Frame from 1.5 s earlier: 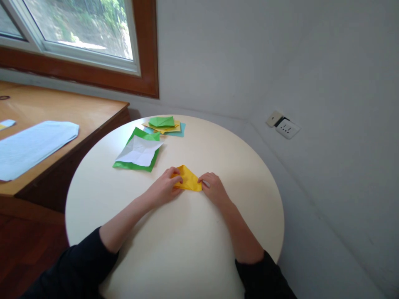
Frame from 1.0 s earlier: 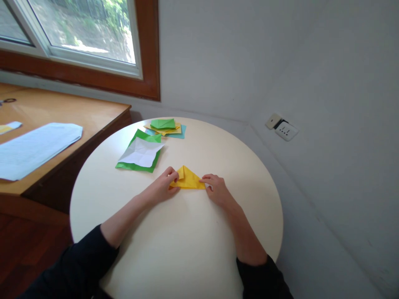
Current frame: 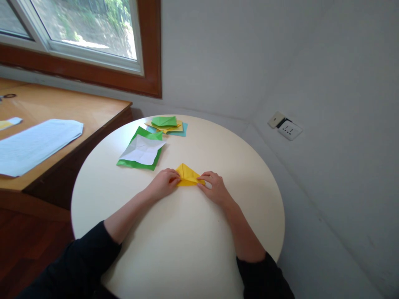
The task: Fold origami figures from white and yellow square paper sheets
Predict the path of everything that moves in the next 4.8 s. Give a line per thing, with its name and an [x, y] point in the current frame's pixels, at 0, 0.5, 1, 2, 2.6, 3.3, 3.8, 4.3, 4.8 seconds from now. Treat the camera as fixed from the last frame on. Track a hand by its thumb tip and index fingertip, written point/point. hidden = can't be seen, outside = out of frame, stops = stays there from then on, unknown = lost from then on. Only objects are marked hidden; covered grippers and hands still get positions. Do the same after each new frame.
left hand: [180, 179]/[183, 182] [176, 174]/[177, 176] [173, 174]/[175, 171] [173, 177]/[178, 176] [174, 171]/[179, 169] [181, 171]/[178, 169] [178, 170]/[178, 168] [176, 170]/[177, 167] [172, 172]/[178, 167]
right hand: [199, 184]/[197, 180] [201, 176]/[200, 179] [201, 176]/[202, 179] [197, 179]/[198, 174] [204, 173]/[200, 169] [208, 171]/[205, 166] [207, 171]/[204, 166] [208, 172]/[204, 167] [212, 174]/[207, 168]

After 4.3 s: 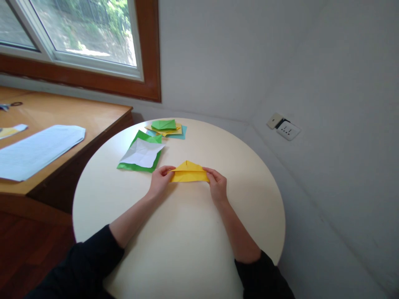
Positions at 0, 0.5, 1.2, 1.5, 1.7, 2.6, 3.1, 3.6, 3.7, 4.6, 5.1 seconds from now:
folded yellow origami paper: [189, 172] [189, 171] [192, 171] [190, 168] [189, 169] [189, 177] [190, 177] [192, 179] [192, 179] [190, 189] [189, 189]
left hand: [175, 172]/[176, 169] [171, 174]/[177, 169] [177, 172]/[179, 168] [176, 170]/[175, 173] [176, 171]/[174, 174] [179, 177]/[179, 173] [179, 174]/[180, 171] [179, 174]/[181, 172] [179, 174]/[180, 172] [177, 182]/[179, 185] [176, 185]/[179, 187]
right hand: [207, 173]/[202, 169] [210, 176]/[205, 169] [206, 175]/[207, 167] [207, 172]/[206, 170] [206, 172]/[205, 172] [203, 174]/[204, 174] [204, 176]/[206, 173] [207, 176]/[208, 175] [207, 176]/[209, 175] [202, 184]/[198, 182] [203, 187]/[199, 188]

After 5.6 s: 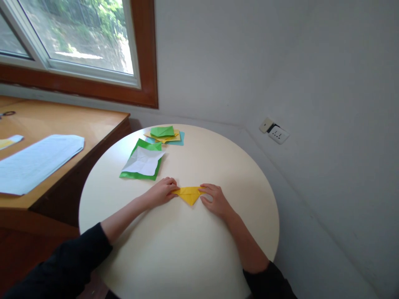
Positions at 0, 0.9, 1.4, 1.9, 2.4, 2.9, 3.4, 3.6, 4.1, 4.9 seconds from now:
folded yellow origami paper: [190, 194] [192, 174] [191, 175] [190, 177] [189, 178] [183, 176] [190, 183] [191, 184] [189, 187] [192, 183]
left hand: [178, 194]/[181, 191] [181, 175]/[182, 175] [181, 178]/[183, 175] [180, 176]/[183, 178] [182, 179]/[183, 178] [177, 181]/[182, 172] [184, 185]/[191, 174] [184, 188]/[190, 175] [183, 188]/[189, 177] [189, 189]/[189, 169]
right hand: [203, 197]/[198, 191] [203, 175]/[203, 175] [204, 177]/[201, 174] [202, 180]/[198, 174] [197, 179]/[193, 171] [191, 183]/[185, 179] [194, 183]/[191, 171] [192, 184]/[189, 173] [192, 184]/[188, 175] [198, 183]/[192, 175]

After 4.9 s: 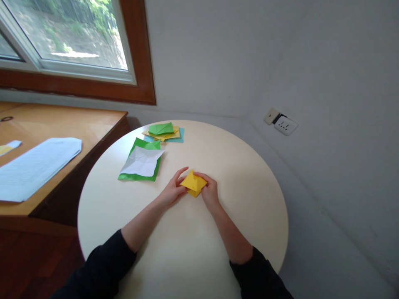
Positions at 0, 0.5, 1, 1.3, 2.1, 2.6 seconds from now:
left hand: [189, 190]/[189, 168] [190, 181]/[191, 174] [188, 183]/[187, 174] [189, 183]/[186, 171] [189, 180]/[190, 180] [195, 189]/[191, 177]
right hand: [199, 182]/[193, 175] [199, 185]/[191, 176] [195, 190]/[193, 168] [194, 183]/[198, 166] [194, 183]/[198, 170] [197, 179]/[201, 170]

